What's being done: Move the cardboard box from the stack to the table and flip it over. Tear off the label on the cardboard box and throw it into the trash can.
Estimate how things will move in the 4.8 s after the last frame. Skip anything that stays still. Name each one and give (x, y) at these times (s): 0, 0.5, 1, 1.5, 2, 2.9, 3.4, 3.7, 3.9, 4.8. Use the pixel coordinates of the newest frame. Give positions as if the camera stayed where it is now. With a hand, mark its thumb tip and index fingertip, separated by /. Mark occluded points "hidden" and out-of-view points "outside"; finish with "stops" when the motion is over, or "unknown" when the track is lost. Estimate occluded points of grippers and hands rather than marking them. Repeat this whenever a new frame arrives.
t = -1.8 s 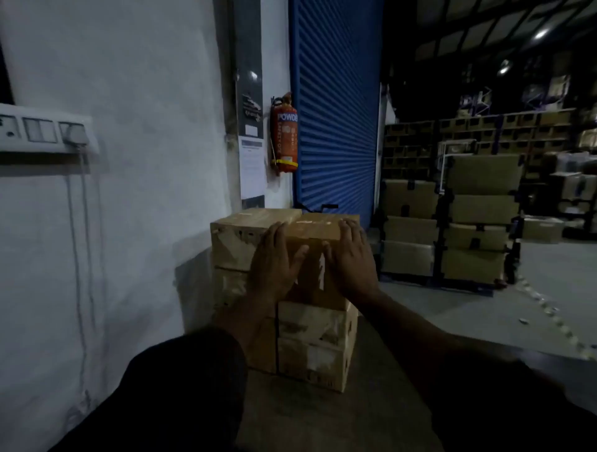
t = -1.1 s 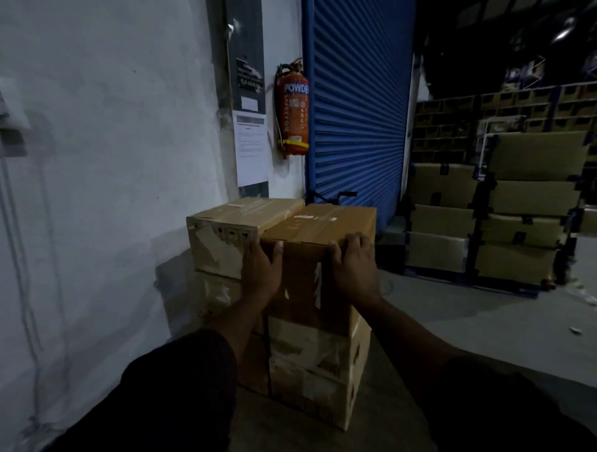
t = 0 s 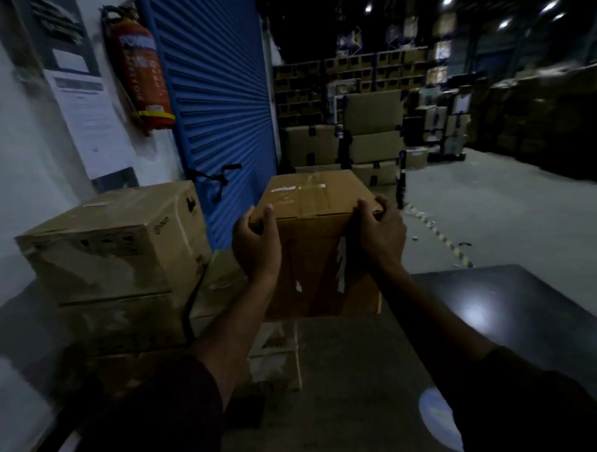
brown cardboard box: (317, 242) (428, 308) (432, 305) (410, 301) (411, 283) (438, 332) (462, 339) (465, 339) stops
white barcode label: (284, 188) (284, 188) (284, 188) (284, 188) (284, 188) (284, 188) (284, 188) (284, 188) (284, 188) (453, 305)
left hand: (265, 204)/(252, 205) (387, 253)/(361, 257) (367, 255)/(355, 263) (340, 272)/(329, 290) (351, 257)/(340, 278) (429, 341)/(415, 364) (477, 378)/(463, 396) (442, 327)/(439, 337) (417, 312)/(407, 304) (414, 314)/(417, 311)
right hand: (365, 198)/(379, 194) (488, 251)/(493, 255) (470, 279)/(475, 270) (473, 300)/(477, 301) (503, 256)/(485, 270) (466, 310)/(461, 295) (452, 314)/(451, 306) (445, 325)/(442, 316) (445, 325)/(443, 317) (447, 322)/(446, 317)

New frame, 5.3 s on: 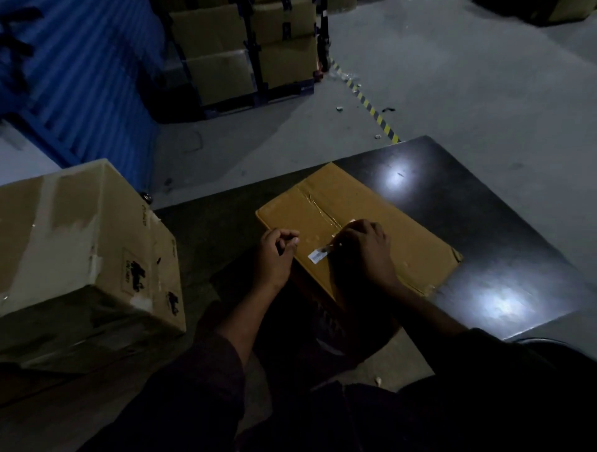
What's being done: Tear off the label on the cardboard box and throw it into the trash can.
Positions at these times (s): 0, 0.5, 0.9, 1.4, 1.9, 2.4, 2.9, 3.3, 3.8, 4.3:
white barcode label: (319, 254) (327, 253) (326, 258) (320, 263) (325, 262) (316, 262) (314, 255) (316, 258) (329, 261) (422, 266)
left hand: (295, 238)/(298, 235) (295, 238)/(297, 235) (294, 238)/(297, 235) (294, 238)/(297, 235) (294, 238)/(297, 234) (294, 238)/(297, 235) (295, 238)/(297, 235) (295, 239)/(297, 235) (295, 239)/(298, 236) (366, 252)/(367, 251)
right hand: (330, 250)/(332, 242) (330, 253)/(332, 247) (327, 257)/(330, 248) (330, 256)/(330, 253) (328, 250)/(328, 242) (325, 237)/(324, 240) (321, 228)/(321, 234) (326, 234)/(326, 237) (344, 239)/(344, 240) (405, 251)/(407, 256)

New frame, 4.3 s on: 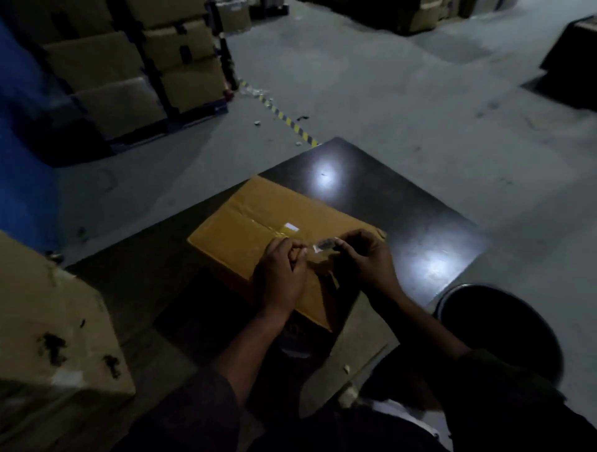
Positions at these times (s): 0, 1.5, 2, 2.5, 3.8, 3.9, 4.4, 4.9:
brown cardboard box: (283, 258) (283, 258) (283, 258) (283, 258) (283, 258) (283, 258) (293, 257) (317, 225)
white barcode label: (326, 245) (499, 337) hidden hidden hidden hidden hidden hidden
left hand: (303, 251)/(304, 249) (489, 330)/(488, 324) (461, 252)/(455, 253) (298, 252)/(294, 250) (237, 260)/(226, 248) (236, 260)/(226, 247) (260, 263)/(218, 262) (287, 216)/(267, 212)
right hand: (336, 241)/(339, 244) (499, 337)/(497, 335) (451, 256)/(443, 255) (318, 275)/(308, 262) (271, 272)/(269, 251) (265, 286)/(261, 266) (304, 243)/(310, 238) (345, 209)/(346, 204)

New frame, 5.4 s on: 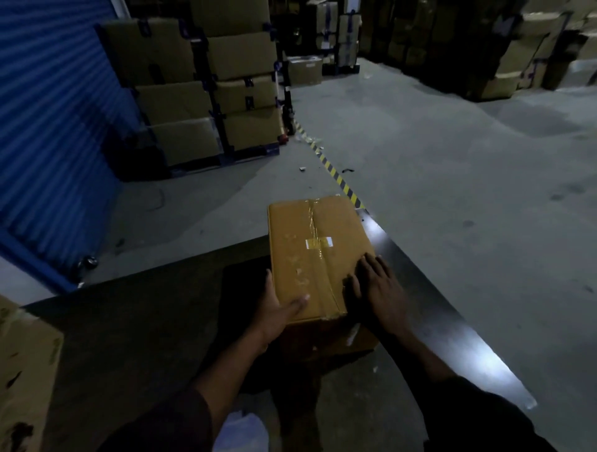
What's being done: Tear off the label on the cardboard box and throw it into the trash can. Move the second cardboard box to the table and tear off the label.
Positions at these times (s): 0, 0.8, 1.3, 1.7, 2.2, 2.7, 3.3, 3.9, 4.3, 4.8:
brown cardboard box: (322, 275) (339, 235) (338, 242) stops
pale worn cardboard box: (21, 373) (21, 373) (21, 373) (21, 373) (21, 373) outside (37, 322) (231, 352) (240, 356) (241, 352)
left hand: (309, 293)/(269, 267) (341, 256)/(299, 230) (246, 270)/(228, 255) (4, 337)/outside outside outside outside (155, 367)/(141, 387) (181, 378)/(166, 396) (194, 380)/(178, 394)
right hand: (349, 275)/(359, 266) (364, 236)/(367, 220) (255, 282)/(256, 253) (18, 345)/(36, 300) outside outside outside/(22, 316) (245, 361)/(262, 323) (250, 375)/(255, 339) (215, 381)/(212, 370)

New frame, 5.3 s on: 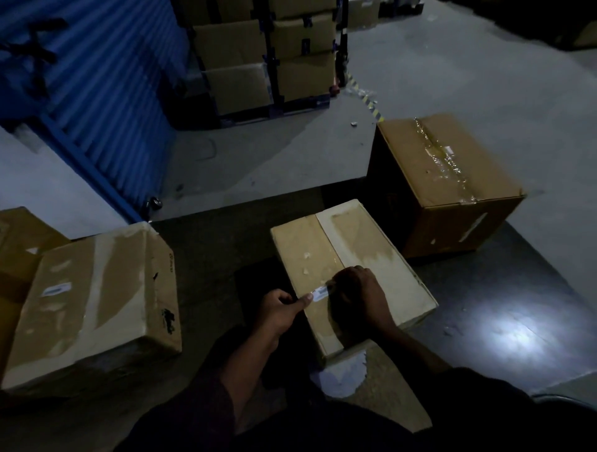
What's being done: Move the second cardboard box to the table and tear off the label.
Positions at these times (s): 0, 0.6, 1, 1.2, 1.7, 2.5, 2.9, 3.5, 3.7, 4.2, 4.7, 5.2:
right hand: (334, 288)/(336, 284) (335, 291)/(334, 286) (335, 294)/(335, 289) (331, 291)/(337, 294) (331, 292)/(337, 293) (327, 294)/(331, 290) (325, 292)/(326, 282) (325, 293)/(323, 282) (325, 295)/(327, 292) stops

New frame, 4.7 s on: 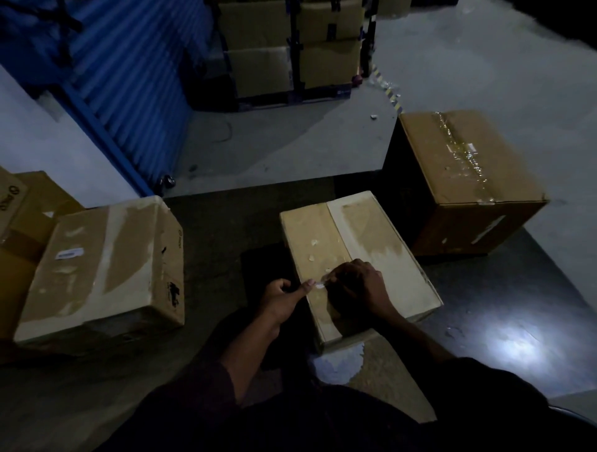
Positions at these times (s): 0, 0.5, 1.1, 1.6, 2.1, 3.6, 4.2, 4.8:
white barcode label: (321, 283) (325, 280) (325, 278) (324, 279) (324, 281) (328, 271) (387, 277) (536, 432)
left hand: (311, 280)/(296, 286) (314, 279)/(294, 285) (315, 283)/(294, 284) (315, 283)/(296, 284) (309, 281)/(295, 284) (313, 284)/(298, 284) (365, 275)/(357, 275) (524, 405)/(503, 397)
right hand: (331, 278)/(331, 276) (330, 274)/(333, 277) (331, 270)/(332, 274) (332, 270)/(334, 274) (336, 292)/(325, 272) (325, 269)/(331, 273) (389, 286)/(390, 281) (542, 444)/(547, 445)

